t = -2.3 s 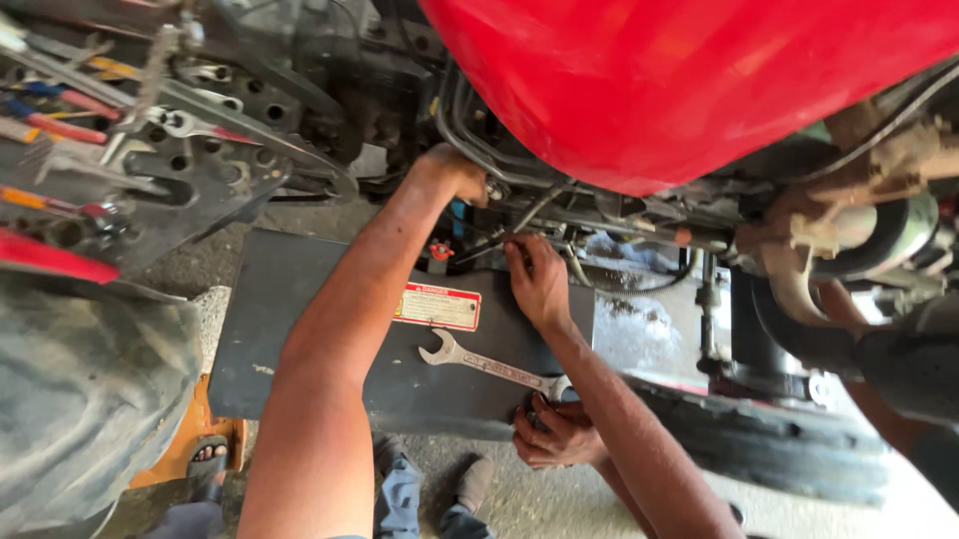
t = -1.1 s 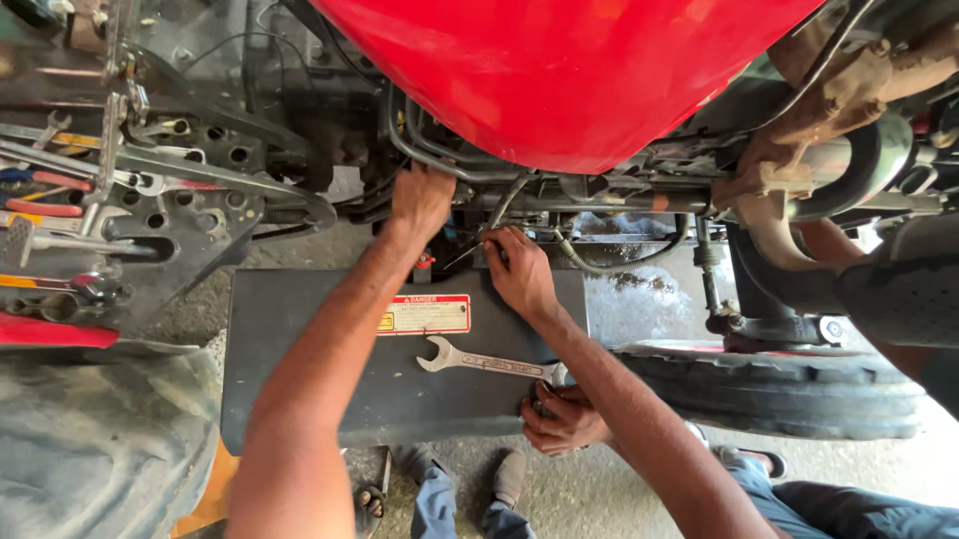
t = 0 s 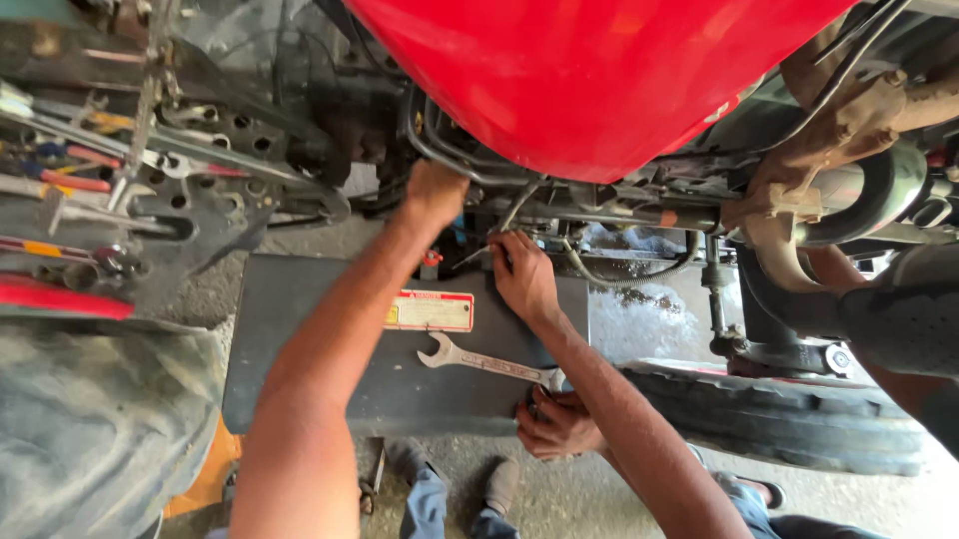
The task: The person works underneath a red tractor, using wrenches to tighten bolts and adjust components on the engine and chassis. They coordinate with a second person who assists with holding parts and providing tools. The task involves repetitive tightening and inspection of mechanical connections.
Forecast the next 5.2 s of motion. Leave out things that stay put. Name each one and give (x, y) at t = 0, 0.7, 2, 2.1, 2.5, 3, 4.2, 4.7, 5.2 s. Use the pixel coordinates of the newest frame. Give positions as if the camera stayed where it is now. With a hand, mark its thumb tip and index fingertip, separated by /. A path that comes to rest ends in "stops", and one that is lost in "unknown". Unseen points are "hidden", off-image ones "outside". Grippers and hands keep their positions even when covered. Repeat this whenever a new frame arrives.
open-end wrench with yellow band: hidden (416, 208) hidden hidden hidden hidden (264, 294) (320, 339) (355, 436)
large open-end wrench with yellow band: hidden outside outside outside outside (105, 291) (264, 303) (297, 365) outside
dirty grey rag: hidden hidden hidden hidden hidden hidden (263, 319) (319, 365) hidden
left hand: (455, 187)/(459, 177) (411, 211)/(408, 200) (297, 288)/(287, 270) (282, 289)/(275, 269) (293, 291)/(289, 273) (276, 299)/(297, 273) (254, 312)/(267, 308) (320, 355)/(329, 333) (446, 398)/(454, 372)
right hand: (495, 246)/(492, 241) (487, 242)/(490, 235) outside outside outside (111, 309)/(111, 303) (283, 340)/(286, 315) (298, 393)/(308, 380) outside

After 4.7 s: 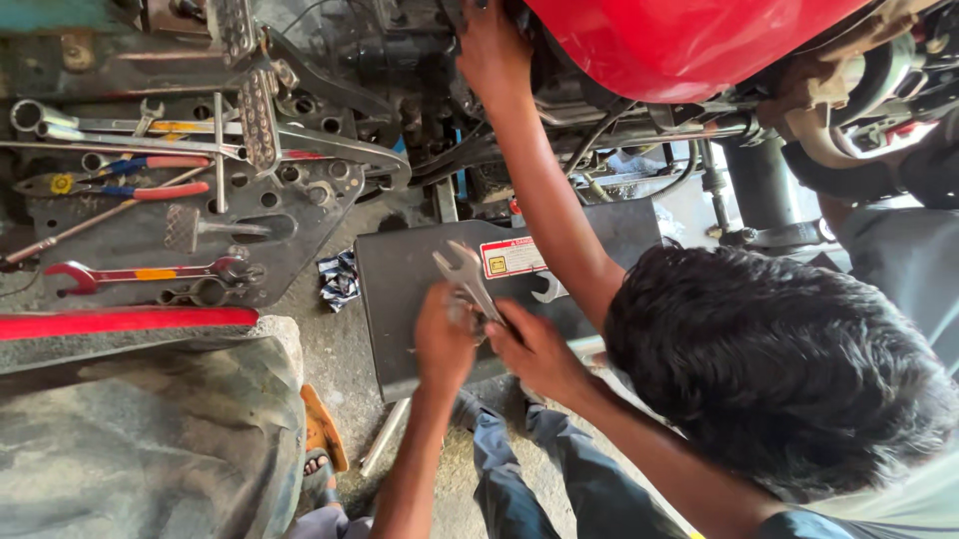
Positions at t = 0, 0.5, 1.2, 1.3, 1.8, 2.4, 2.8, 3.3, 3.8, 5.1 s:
open-end wrench with yellow band: (458, 292) (504, 370) (560, 467) (564, 501) outside (441, 507) (417, 354) (393, 317) (424, 331) (361, 273)
large open-end wrench with yellow band: (489, 307) (545, 461) outside outside outside outside (461, 414) (452, 373) (471, 378) (446, 318)
dirty grey rag: (465, 314) hidden hidden hidden outside outside (456, 476) (426, 390) (436, 419) (408, 345)
left hand: (467, 305)/(462, 285) (571, 321)/(576, 297) (571, 500)/(546, 501) (590, 538)/outside outside (493, 520)/(486, 461) (425, 437)/(410, 367) (398, 396)/(410, 340) (411, 405)/(415, 381) (389, 395)/(385, 312)
right hand: (487, 333)/(483, 323) (548, 477)/(539, 463) outside outside outside outside/(484, 524) (462, 420)/(461, 417) (454, 383)/(453, 368) (457, 375)/(456, 378) (421, 307)/(422, 311)

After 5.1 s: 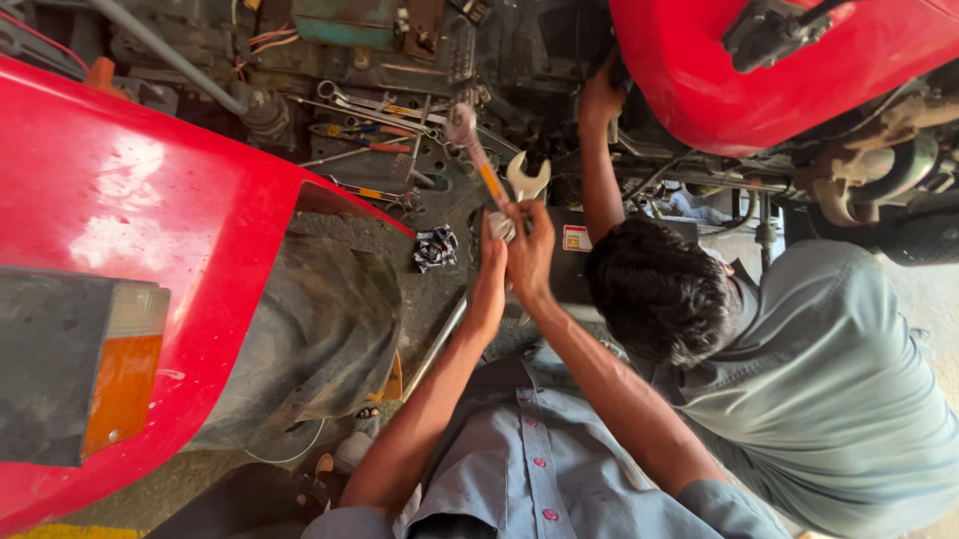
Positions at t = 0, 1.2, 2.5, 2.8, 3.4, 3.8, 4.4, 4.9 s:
open-end wrench with yellow band: (490, 180) (535, 208) (484, 241) (526, 265) (609, 285) (629, 282) (623, 289) (568, 285)
large open-end wrench with yellow band: (526, 217) (554, 234) (568, 320) (620, 296) (664, 298) (655, 294) (669, 309) (703, 305)
dirty grey rag: (501, 226) (540, 267) (503, 261) (532, 289) (628, 297) (650, 301) (639, 300) (570, 286)
left hand: (487, 239)/(491, 212) (521, 287)/(530, 270) (497, 234)/(505, 233) (540, 259)/(544, 254) (618, 274)/(626, 278) (640, 294)/(650, 289) (633, 287)/(636, 282) (584, 260)/(561, 236)
right hand: (515, 208)/(513, 214) (549, 237)/(544, 226) (563, 285)/(559, 270) (620, 301)/(628, 280) (660, 315)/(661, 296) (648, 337)/(669, 320) (676, 305)/(664, 297) (712, 289)/(689, 275)

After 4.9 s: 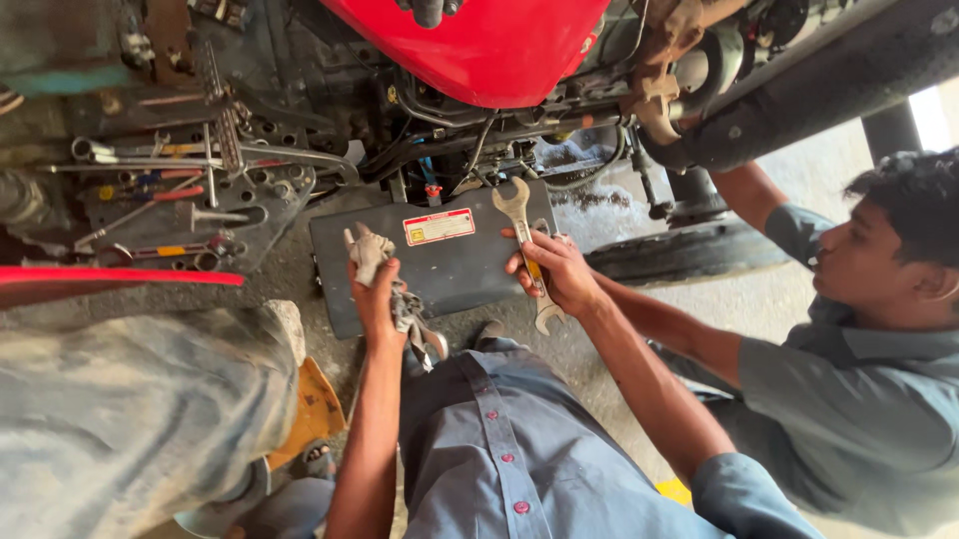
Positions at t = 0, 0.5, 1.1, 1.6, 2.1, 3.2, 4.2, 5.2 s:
open-end wrench with yellow band: (390, 292) (384, 242) (421, 174) (423, 177) (420, 171) (418, 168) (420, 168) (434, 176)
large open-end wrench with yellow band: (530, 258) (489, 244) (459, 151) (444, 131) (452, 149) (446, 159) (449, 143) (423, 157)
dirty grey rag: (393, 292) (368, 254) (402, 167) (402, 170) (400, 165) (398, 157) (397, 154) (342, 152)
left hand: (391, 261)/(364, 243) (393, 217)/(391, 221) (421, 157)/(423, 147) (421, 158)/(422, 150) (418, 155)/(419, 145) (417, 152)/(420, 141) (417, 150)/(420, 140) (388, 173)/(387, 168)
right hand: (530, 239)/(508, 230) (491, 263)/(479, 242) (488, 176)/(479, 162) (469, 145)/(464, 150) (475, 172)/(471, 155) (455, 175)/(464, 163) (456, 157)/(463, 144) (453, 208)/(450, 192)

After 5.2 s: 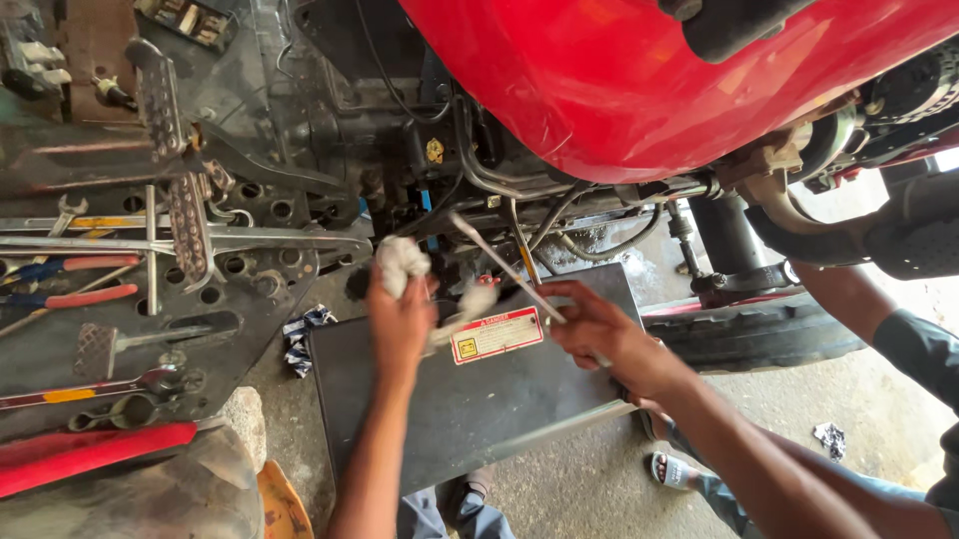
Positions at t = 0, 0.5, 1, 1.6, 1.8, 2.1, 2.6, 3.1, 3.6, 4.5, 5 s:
open-end wrench with yellow band: (517, 279) (531, 235) (513, 247) (503, 210) (495, 193) (501, 222) (510, 262) (484, 196) (440, 165) (507, 219) (453, 195)
dirty grey rag: (405, 269) (462, 314) stops
left hand: (440, 264)/(433, 252) (479, 216)/(481, 206) (458, 203)/(477, 203) (494, 215)/(482, 176) (493, 212)/(481, 175) (489, 212)/(485, 175) (488, 208)/(481, 180) (496, 208)/(484, 183) (502, 211)/(477, 184) (490, 204)/(491, 173) (504, 221)/(464, 188)
right hand: (555, 336)/(536, 299) (566, 277)/(546, 240) (552, 299)/(547, 263) (522, 223)/(519, 205) (501, 200)/(500, 185) (495, 230)/(494, 212) (521, 320)/(520, 287) (482, 204)/(487, 176) (436, 178)/(446, 135) (513, 243)/(517, 211) (452, 196)/(464, 160)

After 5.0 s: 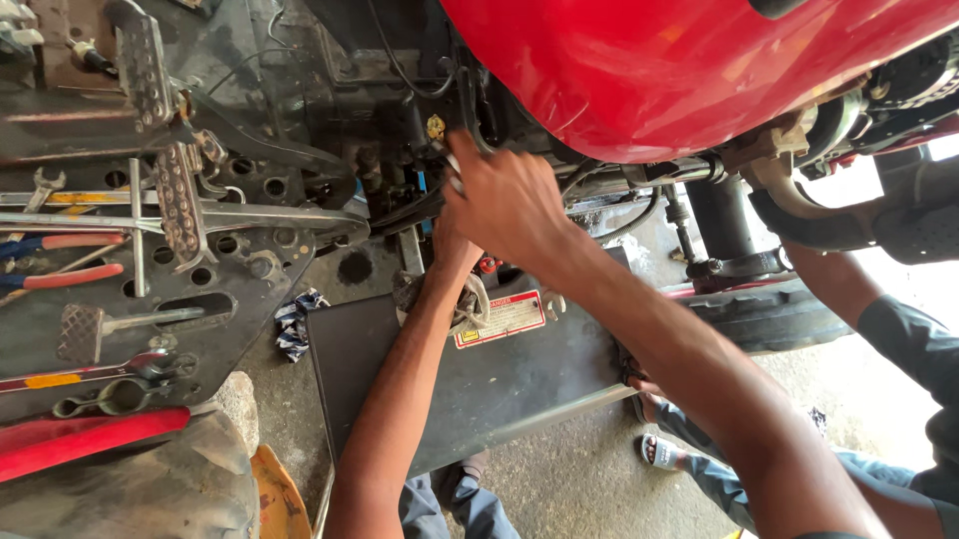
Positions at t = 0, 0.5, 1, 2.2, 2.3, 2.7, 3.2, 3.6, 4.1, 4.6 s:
open-end wrench with yellow band: (454, 177) (417, 87) (486, 179) (525, 264) (527, 249) (490, 181) (519, 225) (519, 252) (462, 169) (501, 184)
left hand: (502, 204)/(460, 171) (492, 193)/(480, 178) (491, 194)/(478, 169) (489, 192)/(482, 162) (487, 189)/(484, 160) (490, 192)/(478, 178) (481, 186)/(479, 158) (484, 189)/(483, 161) (501, 196)/(480, 161) (486, 188)/(477, 162)
right hand: (453, 177)/(465, 139) (414, 102)/(433, 77) (473, 185)/(488, 144) (535, 324)/(542, 285) (544, 308)/(547, 271) (478, 191)/(491, 157) (521, 256)/(530, 228) (531, 301)/(541, 271) (459, 180)/(471, 143) (495, 203)/(509, 169)

